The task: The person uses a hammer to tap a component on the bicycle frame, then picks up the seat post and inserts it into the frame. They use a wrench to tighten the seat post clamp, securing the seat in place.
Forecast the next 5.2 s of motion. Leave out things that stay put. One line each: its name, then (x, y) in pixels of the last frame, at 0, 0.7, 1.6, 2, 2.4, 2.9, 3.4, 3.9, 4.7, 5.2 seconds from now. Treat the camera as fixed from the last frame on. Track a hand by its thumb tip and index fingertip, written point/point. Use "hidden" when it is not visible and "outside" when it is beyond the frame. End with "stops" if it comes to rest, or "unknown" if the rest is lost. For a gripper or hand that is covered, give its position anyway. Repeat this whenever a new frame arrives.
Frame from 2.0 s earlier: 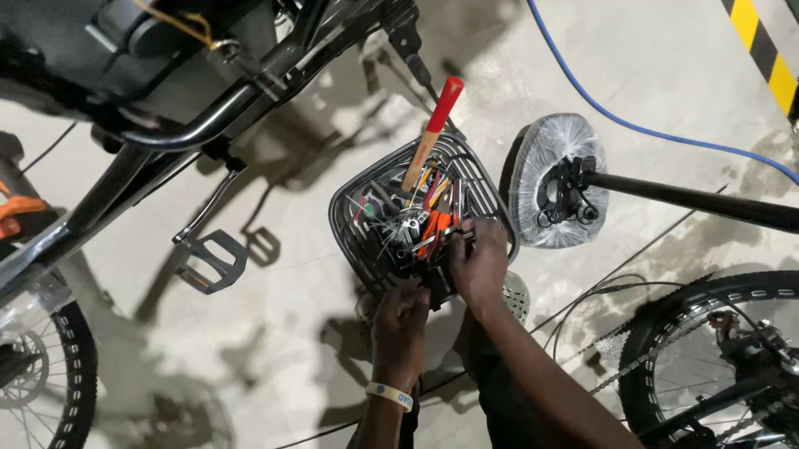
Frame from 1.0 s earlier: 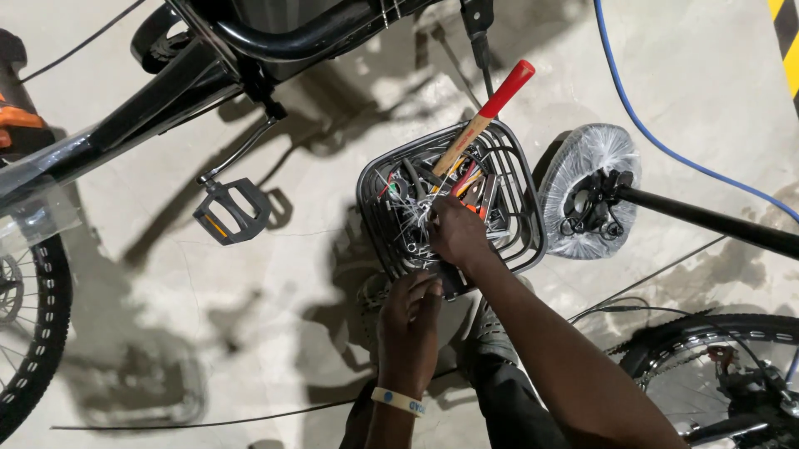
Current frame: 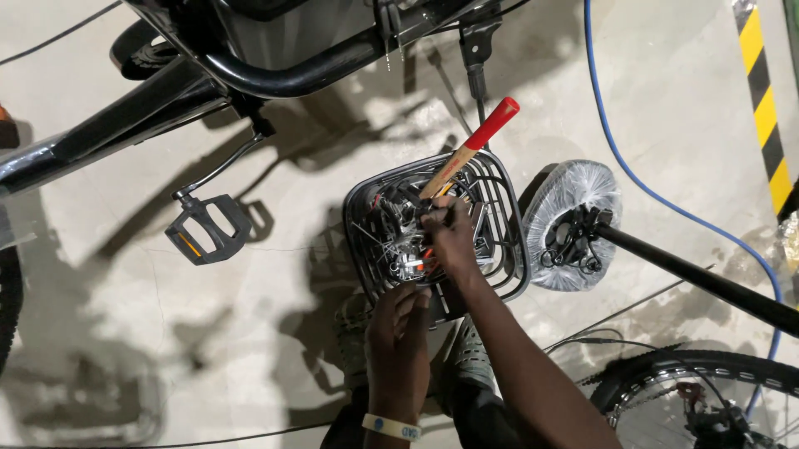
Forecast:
hammer with red-tipped wooden handle: (463, 155) (463, 155) (463, 155) (463, 155) (463, 155) (463, 155) (463, 155) (451, 169) (583, 442) hidden
black seat post clamp: hidden (495, 359) (486, 363) (477, 355) (462, 346) (464, 361) (467, 359) (439, 353) hidden hidden
left hand: (423, 299)/(422, 288) (488, 373)/(492, 343) (491, 383)/(497, 348) (477, 373)/(478, 325) (459, 367)/(462, 327) (469, 399)/(468, 334) (475, 391)/(478, 338) (440, 363)/(425, 319) unknown
right hand: (423, 217)/(431, 205) (523, 362)/(514, 356) (509, 367)/(529, 339) (496, 356)/(520, 335) (482, 347)/(493, 340) (486, 360)/(505, 337) (489, 349)/(505, 331) (455, 167)/(462, 115) outside unknown

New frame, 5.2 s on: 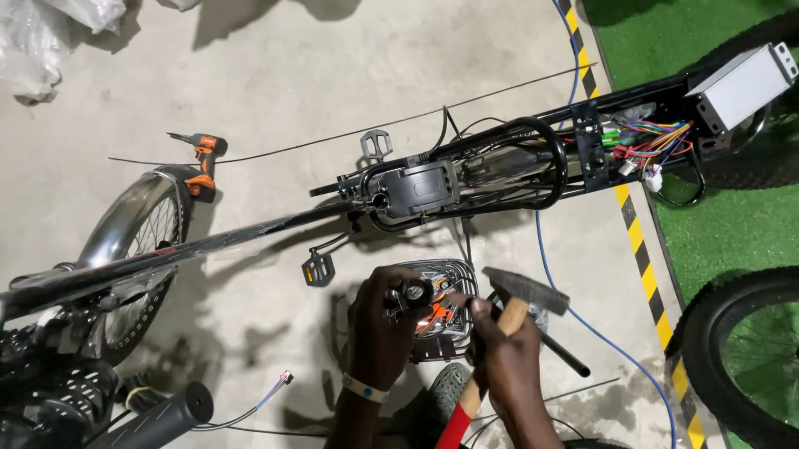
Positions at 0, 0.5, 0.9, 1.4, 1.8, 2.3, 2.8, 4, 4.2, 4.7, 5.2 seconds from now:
hammer with red-tipped wooden handle: (489, 357) (418, 264) (401, 250) (400, 253) (421, 284) (411, 278) (405, 266) (396, 217) (376, 218) (387, 229) (409, 239)
black seat post clamp: (413, 293) (379, 210) (384, 192) (364, 173) (360, 186) (360, 195) (361, 195) (357, 187) (356, 192) (360, 195) (349, 215)
left hand: (428, 312)/(416, 281) (382, 219)/(381, 186) (363, 191)/(365, 172) (365, 180)/(357, 165) (359, 193)/(359, 177) (359, 207)/(360, 187) (356, 209)/(358, 187) (348, 193)/(354, 175) (356, 197)/(355, 180) (352, 214)/(359, 181) (380, 233)/(380, 206)
right hand: (474, 300)/(453, 297) (400, 207)/(416, 188) (393, 198)/(403, 175) (397, 195)/(406, 185) (415, 238)/(425, 234) (394, 231)/(406, 219) (388, 231)/(405, 211) (388, 213)/(404, 199) (370, 213)/(381, 194) (374, 227)/(389, 212) (392, 232)/(396, 233)

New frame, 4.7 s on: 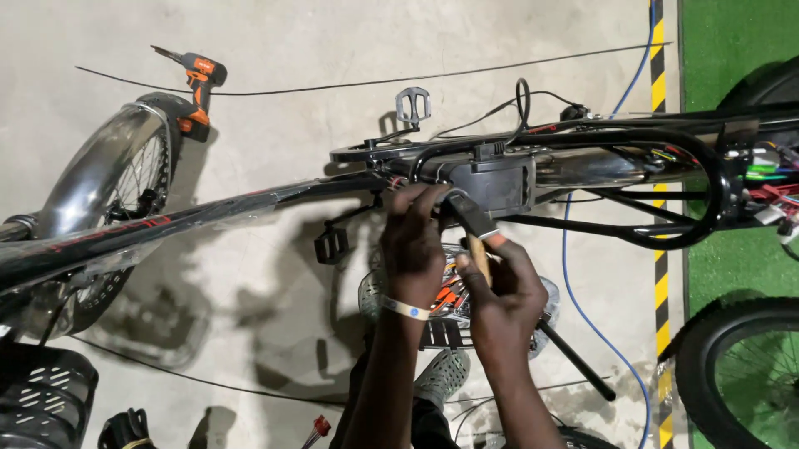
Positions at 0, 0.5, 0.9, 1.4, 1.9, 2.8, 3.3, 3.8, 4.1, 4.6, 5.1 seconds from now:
hammer with red-tipped wooden handle: (481, 264) (515, 287) (606, 342) (542, 336) (525, 301) (473, 255) (461, 260) (490, 253) (483, 251) (519, 300) (481, 246)
black seat post clamp: (443, 207) (424, 233) (408, 255) (435, 205) (440, 207) (433, 205) (440, 202) (438, 203) (430, 204) (444, 200) (434, 205)
left hand: (428, 231)/(446, 188) (464, 264)/(474, 230) (428, 267)/(425, 239) (445, 230)/(443, 187) (444, 221)/(441, 198) (442, 215)/(437, 190) (438, 213)/(438, 192) (447, 212)/(437, 187) (439, 216)/(415, 187) (428, 217)/(427, 197) (437, 222)/(429, 195)
right hand: (463, 258)/(483, 238) (493, 274)/(493, 272) (574, 281)/(588, 266) (525, 276)/(542, 262) (510, 272)/(525, 251) (462, 250)/(479, 227) (448, 251)/(460, 240) (481, 244)/(505, 224) (475, 243)/(494, 221) (511, 289)/(536, 267) (474, 237)/(488, 222)

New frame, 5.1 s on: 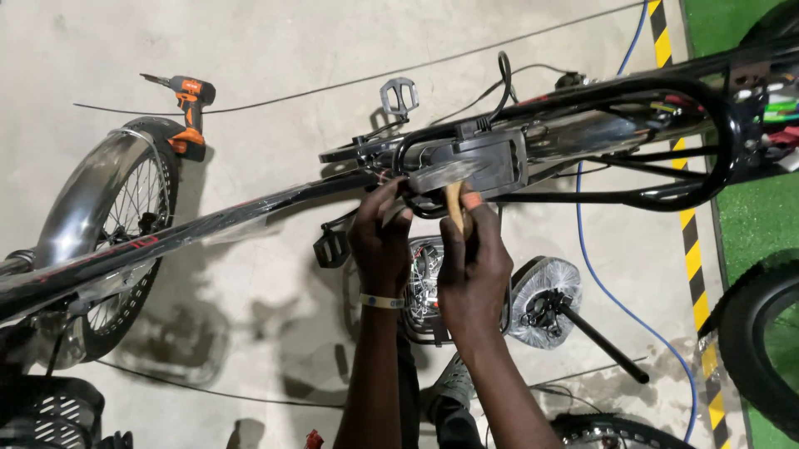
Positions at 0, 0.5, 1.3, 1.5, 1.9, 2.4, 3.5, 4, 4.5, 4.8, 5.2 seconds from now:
hammer with red-tipped wooden handle: (457, 227) (529, 241) (530, 309) (628, 342) hidden outside (608, 352) (647, 362) (647, 362) (647, 362) (563, 330)
plastic-wrapped saddle with black seat post: (546, 303) (546, 303) (546, 303) (546, 303) (546, 303) (546, 303) (588, 318) (620, 314) (492, 275) (462, 264) (489, 251)
black wire basket of tools: (431, 289) (431, 289) (431, 289) (431, 289) (431, 289) (431, 289) (431, 289) (431, 289) (431, 289) (458, 287) (488, 298)
left hand: (409, 207)/(399, 179) (415, 206)/(399, 180) (423, 216)/(417, 182) (409, 208)/(415, 177) (413, 215)/(409, 181) (495, 361)/(480, 349) (481, 324)/(490, 314) (539, 350)/(531, 343) (530, 355)/(522, 368) (491, 339)/(487, 335) (500, 326)/(492, 324)
right hand: (448, 218)/(461, 200) (511, 238)/(546, 214) (482, 286)/(492, 269) (455, 288)/(459, 274) (459, 284)/(457, 280) (486, 418)/(490, 368) (613, 357)/(633, 339) (607, 387)/(614, 390) (613, 405)/(582, 401) (514, 308)/(538, 302) (559, 321)/(571, 305)

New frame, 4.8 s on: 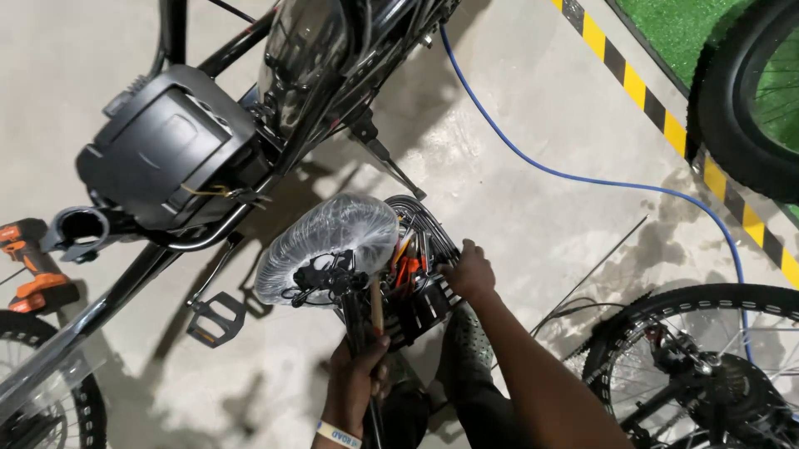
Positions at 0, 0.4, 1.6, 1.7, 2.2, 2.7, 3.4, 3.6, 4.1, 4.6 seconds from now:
hammer with red-tipped wooden handle: (376, 306) (415, 303) (515, 252) stops
plastic-wrapped saddle with black seat post: (333, 259) (361, 224) (390, 179) (391, 181) (338, 261) (347, 266) (411, 218) (413, 216) (380, 240) (375, 259)
black wire basket of tools: (402, 268) (438, 262) (508, 238) stops
folding hex wrench set: hidden hidden hidden (534, 206) (457, 294) (462, 348) (484, 368) (487, 368) (473, 388) (463, 409)
left hand: (386, 339)/(381, 336) (395, 314)/(385, 317) (415, 285)/(413, 282) (420, 295)/(411, 293) (379, 391)/(367, 400) (406, 424)/(390, 428) (466, 371)/(448, 368) (467, 373)/(447, 368) (447, 401)/(418, 391) (431, 422)/(415, 414)
right hand: (437, 268)/(465, 243) (503, 249)/(508, 223) (533, 215)/(528, 208) (527, 209)/(532, 206) (463, 273)/(452, 277) (447, 335)/(432, 320) (482, 380)/(469, 355) (481, 365)/(464, 347) (462, 389)/(450, 370) (442, 414)/(441, 405)

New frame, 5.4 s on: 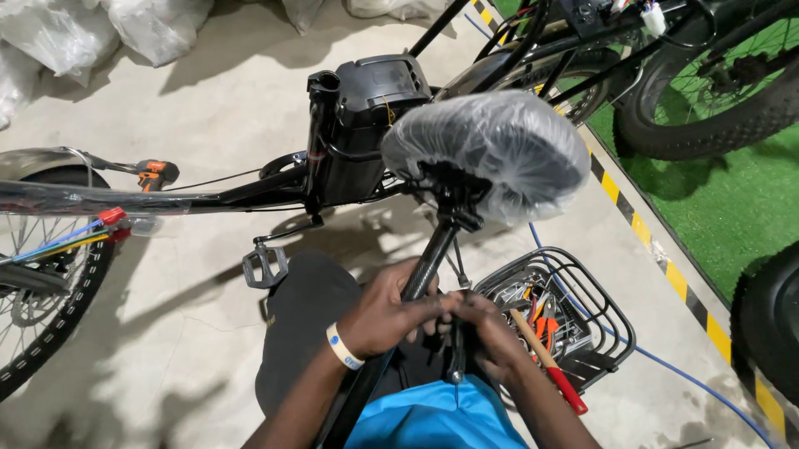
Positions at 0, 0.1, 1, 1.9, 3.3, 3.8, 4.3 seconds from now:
plastic-wrapped saddle with black seat post: (481, 165) (481, 136) outside outside outside outside outside
folding hex wrench set: (457, 349) (441, 349) (425, 222) (412, 47) hidden hidden hidden
left hand: (455, 301)/(433, 295) (454, 286)/(433, 289) outside outside (325, 14)/(335, 34) (312, 25)/(330, 34) (322, 51)/(337, 48)
right hand: (448, 307)/(444, 302) (438, 304)/(419, 318) (438, 178)/(399, 188) outside outside (311, 2)/outside outside

